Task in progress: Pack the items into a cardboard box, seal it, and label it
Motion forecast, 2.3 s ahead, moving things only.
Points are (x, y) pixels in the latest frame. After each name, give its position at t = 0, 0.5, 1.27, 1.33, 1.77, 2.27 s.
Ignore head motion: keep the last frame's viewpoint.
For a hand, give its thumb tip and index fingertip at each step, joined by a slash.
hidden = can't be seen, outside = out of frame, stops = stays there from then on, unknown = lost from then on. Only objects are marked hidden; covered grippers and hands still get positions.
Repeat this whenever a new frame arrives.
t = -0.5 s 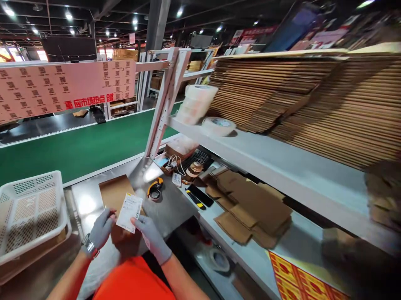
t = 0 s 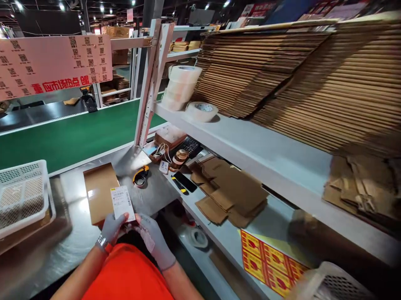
white shipping label: (122, 203) (138, 212) (132, 219) (130, 219) (117, 213) (110, 207)
right hand: (137, 216)/(133, 220) (154, 228)/(148, 233) (149, 231)/(143, 236) (147, 231)/(142, 236) (131, 225)/(127, 229) (115, 216)/(114, 220)

